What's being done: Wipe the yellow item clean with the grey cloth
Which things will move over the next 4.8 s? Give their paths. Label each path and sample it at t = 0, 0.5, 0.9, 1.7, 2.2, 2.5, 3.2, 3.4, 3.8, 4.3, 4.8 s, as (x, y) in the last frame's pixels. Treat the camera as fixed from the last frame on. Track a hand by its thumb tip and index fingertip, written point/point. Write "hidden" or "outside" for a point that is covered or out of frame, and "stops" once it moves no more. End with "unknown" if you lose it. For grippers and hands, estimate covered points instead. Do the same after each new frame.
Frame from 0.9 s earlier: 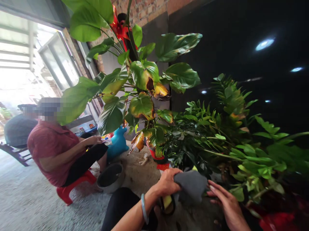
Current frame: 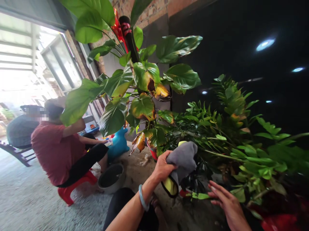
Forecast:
grey cloth with yellow underside: (182, 164) (184, 165) (184, 176) (181, 177) (177, 170) (182, 175) (182, 173) (184, 187) (182, 175) (183, 174) (184, 165)
left hand: (177, 170)/(178, 160) (179, 167)/(177, 157) (176, 179)/(177, 167) (175, 181)/(175, 170) (172, 173)/(173, 164) (175, 178)/(176, 167) (177, 177)/(176, 165) (176, 190)/(178, 179) (178, 179)/(177, 168) (179, 177)/(179, 166) (180, 168)/(177, 156)

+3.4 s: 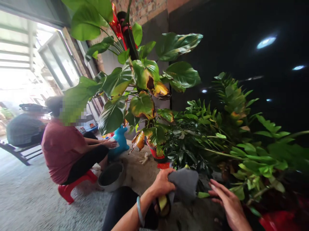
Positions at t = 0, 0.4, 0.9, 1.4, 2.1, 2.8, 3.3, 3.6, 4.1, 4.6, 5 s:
grey cloth with yellow underside: (183, 185) (182, 173) (182, 172) (184, 164) (185, 169) (195, 182) (196, 182) (190, 161) (194, 166) (190, 171) (188, 181)
left hand: (175, 188)/(178, 177) (178, 177)/(176, 166) (179, 175)/(178, 164) (179, 166)/(177, 155) (182, 172)/(178, 163) (187, 185)/(189, 172) (188, 183)/(190, 170) (186, 167)/(185, 155) (189, 173)/(188, 159) (186, 174)/(184, 161) (184, 181)/(182, 172)

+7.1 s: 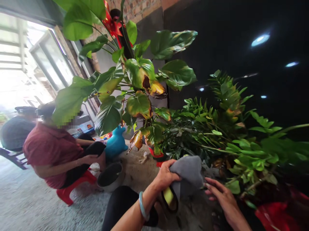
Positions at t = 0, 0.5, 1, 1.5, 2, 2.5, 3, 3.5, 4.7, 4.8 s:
grey cloth with yellow underside: (186, 176) (187, 178) (189, 180) (188, 180) (189, 182) (187, 187) (187, 188) (187, 186) (183, 166) (184, 168)
left hand: (181, 180)/(181, 169) (182, 183)/(181, 171) (184, 185)/(183, 173) (183, 184)/(181, 174) (184, 186)/(182, 174) (182, 188)/(181, 178) (183, 190)/(181, 181) (182, 191)/(182, 179) (180, 169)/(178, 159) (181, 172)/(179, 162)

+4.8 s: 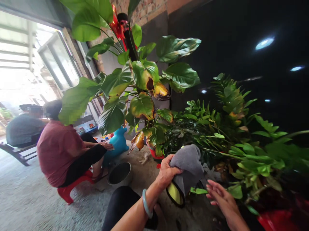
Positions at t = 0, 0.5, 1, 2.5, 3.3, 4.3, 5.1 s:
grey cloth with yellow underside: (185, 170) (188, 177) (187, 180) (187, 183) (185, 193) (186, 191) (187, 185)
left hand: (183, 174)/(180, 164) (183, 177)/(181, 168) (181, 178)/(181, 168) (183, 184)/(180, 175) (182, 191)/(179, 183) (181, 189)/(179, 181) (182, 186)/(180, 176)
right hand: (207, 186)/(207, 182) (206, 188)/(203, 186) (206, 189)/(204, 186) (208, 189)/(205, 186) (207, 189)/(204, 186) stops

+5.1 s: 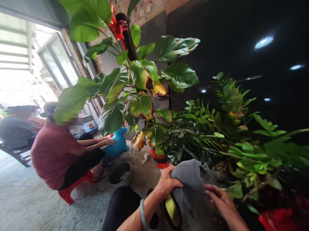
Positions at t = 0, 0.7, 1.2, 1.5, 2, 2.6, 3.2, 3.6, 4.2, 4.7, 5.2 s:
grey cloth with yellow underside: (187, 184) (189, 193) (191, 181) (190, 180) (187, 182) (188, 190) (187, 193) (185, 188) (183, 191) (182, 188) (184, 188)
left hand: (182, 185)/(180, 176) (184, 191)/(184, 178) (186, 181)/(183, 171) (184, 177)/(182, 167) (183, 180)/(179, 172) (183, 184)/(181, 175) (181, 187)/(181, 176) (181, 187)/(180, 176) (178, 185)/(177, 176) (177, 182)/(177, 173) (179, 185)/(177, 176)

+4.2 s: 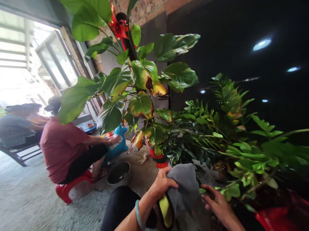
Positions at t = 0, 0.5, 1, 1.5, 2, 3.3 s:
grey cloth with yellow underside: (182, 191) (181, 187) (183, 187) (186, 192) (187, 191) (162, 164)
left hand: (177, 184)/(176, 175) (176, 181)/(176, 172) (178, 184)/(176, 175) (182, 190)/(179, 180) (180, 186)/(180, 176) (164, 164)/(164, 160)

